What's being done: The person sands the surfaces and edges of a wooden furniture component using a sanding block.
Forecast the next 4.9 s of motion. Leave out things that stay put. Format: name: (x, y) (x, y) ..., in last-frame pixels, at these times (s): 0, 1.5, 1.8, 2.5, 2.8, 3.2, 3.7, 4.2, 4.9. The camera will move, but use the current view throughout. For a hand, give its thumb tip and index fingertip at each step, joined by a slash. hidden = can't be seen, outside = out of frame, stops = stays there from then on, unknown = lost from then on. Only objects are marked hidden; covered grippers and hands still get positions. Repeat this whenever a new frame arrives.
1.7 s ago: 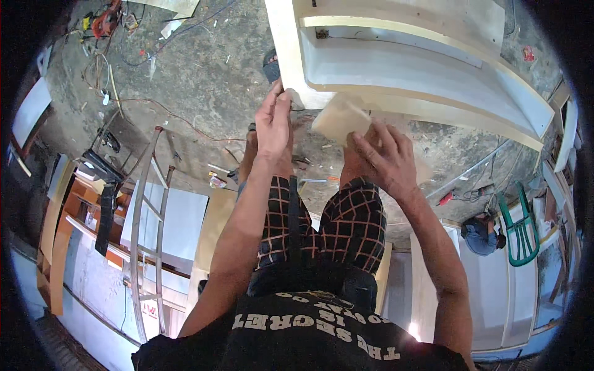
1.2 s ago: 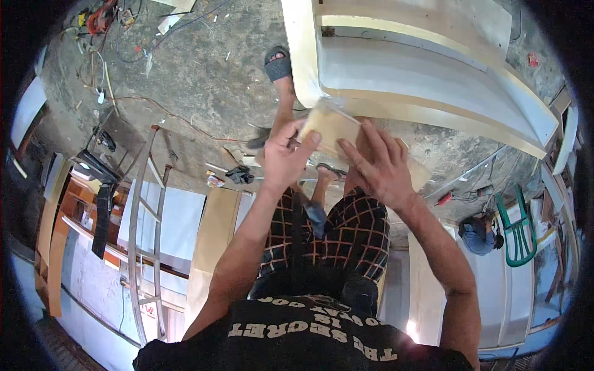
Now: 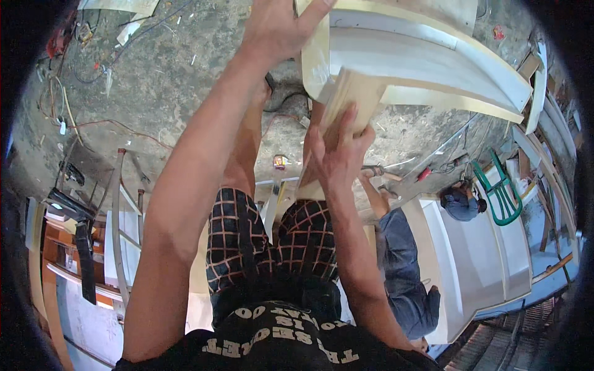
long plywood sanding block: (340, 130) (368, 175) (357, 166) (376, 169) (369, 168) (375, 163) (383, 162) stops
left hand: outside (349, 94)/(306, 50) (331, 92)/(291, 63) (266, 37)/(254, 30) (312, 77)/(287, 54) (300, 38)/(274, 15) (301, 64)/(272, 38) (314, 83)/(290, 64) (332, 96)/(299, 74)
right hand: (313, 131)/(356, 101) (347, 175)/(392, 157) (342, 168)/(380, 142) (366, 171)/(393, 143) (362, 167)/(385, 140) (369, 159)/(390, 134) (373, 162)/(398, 133) (379, 160)/(401, 133) (378, 158)/(398, 131)

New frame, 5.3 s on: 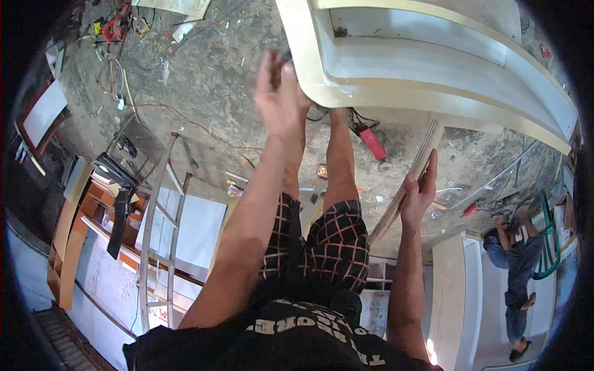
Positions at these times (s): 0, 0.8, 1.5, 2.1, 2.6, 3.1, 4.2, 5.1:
long plywood sanding block: (411, 180) (396, 179) (326, 181) (317, 183) (318, 177) (307, 91) (261, 74) (329, 134)
left hand: (288, 68)/(271, 57) (328, 103)/(290, 67) (337, 90)/(339, 75) (336, 87)/(329, 63) (330, 80)/(326, 60) (328, 50)/(324, 41) (339, 30)/(326, 26) (342, 43)/(328, 33)
right hand: (408, 175)/(429, 151) (387, 177)/(421, 153) (327, 175)/(362, 170) (314, 175)/(350, 168) (310, 169)/(350, 163) (277, 97)/(313, 93) (227, 59)/(256, 68) (361, 157)/(369, 180)

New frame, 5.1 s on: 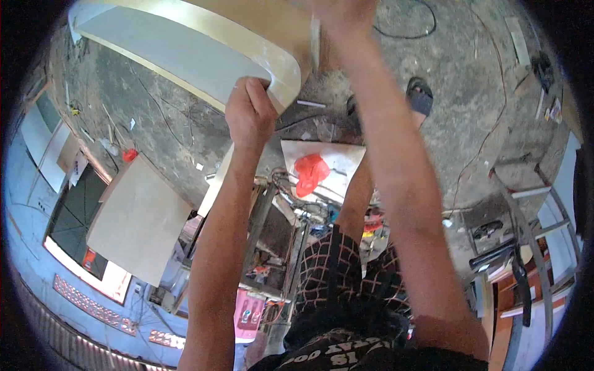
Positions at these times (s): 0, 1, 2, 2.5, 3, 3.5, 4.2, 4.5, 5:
long plywood sanding block: (320, 32) (300, 101) (271, 62) (290, 54) (288, 71) (301, 83) (301, 13) (307, 81) (335, 54)
left hand: (250, 85)/(260, 90) (249, 88)/(256, 94) (249, 84)/(258, 88) (246, 83)/(255, 88) (254, 83)/(263, 88) (259, 86)/(268, 92) (261, 87)/(270, 94) (257, 91)/(267, 99) (257, 95)/(265, 102)
right hand: outside (296, 121)/(278, 108) (270, 82)/(257, 69) (274, 77)/(266, 49) (276, 68)/(265, 37) (290, 77)/(277, 43) outside (304, 85)/(298, 53) (314, 60)/(303, 29)

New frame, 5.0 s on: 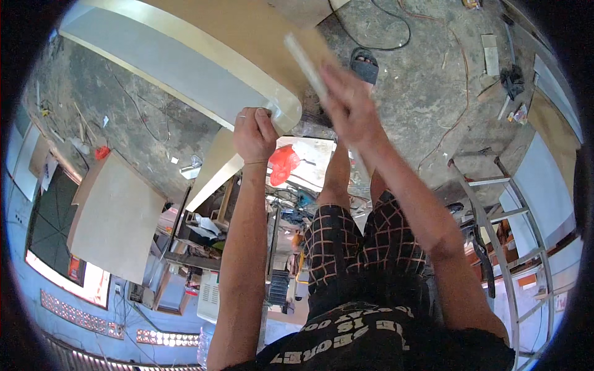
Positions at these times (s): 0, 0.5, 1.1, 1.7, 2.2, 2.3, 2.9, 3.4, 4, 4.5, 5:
long plywood sanding block: (336, 93) (322, 70) (244, 60) (248, 81) (292, 109) (250, 49) (162, 1) (385, 61) (324, 118) (273, 112) (364, 99)
left hand: (261, 109)/(266, 113) (260, 110)/(265, 113) (279, 110)/(275, 106) (286, 115)/(277, 106) (284, 112)/(278, 108) (290, 113)/(281, 106) (286, 111)/(285, 110) (209, 32)/(197, 34) (276, 85)/(211, 71) (218, 61)/(174, 55) (253, 87)/(256, 79)
right hand: (319, 95)/(313, 66) (311, 77)/(303, 47) (237, 48)/(234, 18) (237, 71)/(234, 42) (267, 82)/(266, 55) (229, 42)/(225, 17) (114, 25)/(111, 7) (383, 60)/(400, 28) (314, 110)/(320, 81) (271, 104)/(275, 75) (359, 84)/(363, 64)

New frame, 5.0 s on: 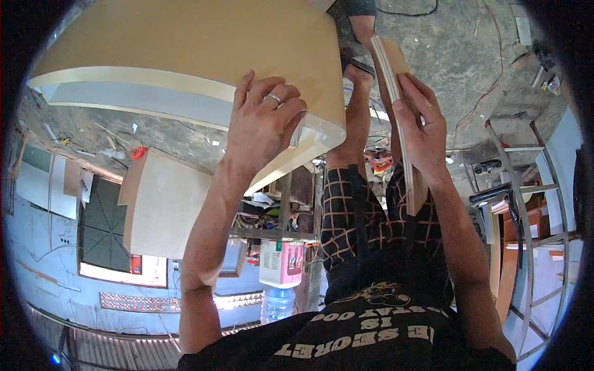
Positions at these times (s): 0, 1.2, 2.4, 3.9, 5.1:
long plywood sanding block: (404, 119) (314, 133) (232, 85) (204, 83) (202, 64)
left hand: (297, 115)/(298, 108) (132, 94)/(118, 104) (151, 86)/(142, 93) (153, 88)/(141, 97) (155, 84)/(141, 94)
right hand: (399, 104)/(401, 78) (307, 131)/(306, 93) (207, 71)/(188, 39) (183, 74)/(165, 52) (186, 62)/(165, 34)

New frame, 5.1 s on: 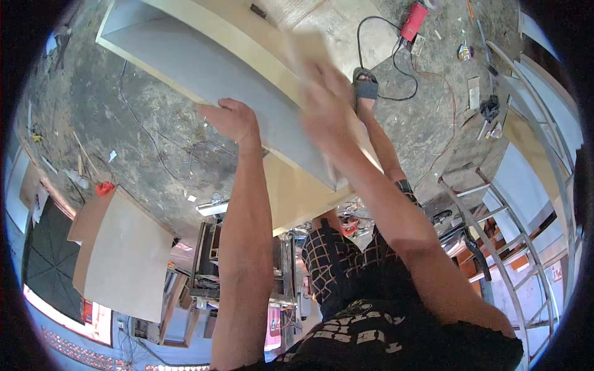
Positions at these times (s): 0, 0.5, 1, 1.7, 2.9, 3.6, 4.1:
long plywood sanding block: (321, 100) (339, 138) (392, 176) (414, 148) outside (219, 29) (245, 44)
left hand: (223, 98)/(197, 102) (212, 103)/(187, 106) (207, 98)/(183, 104) (326, 109)/(291, 102) (305, 113)/(308, 101) (302, 115)/(307, 104) (300, 121)/(302, 110)
right hand: (301, 92)/(303, 61) (312, 129)/(317, 94) (386, 166)/(392, 143) (418, 133)/(404, 121) (172, 2)/(143, 7) (207, 47)/(185, 49) (234, 60)/(217, 59)

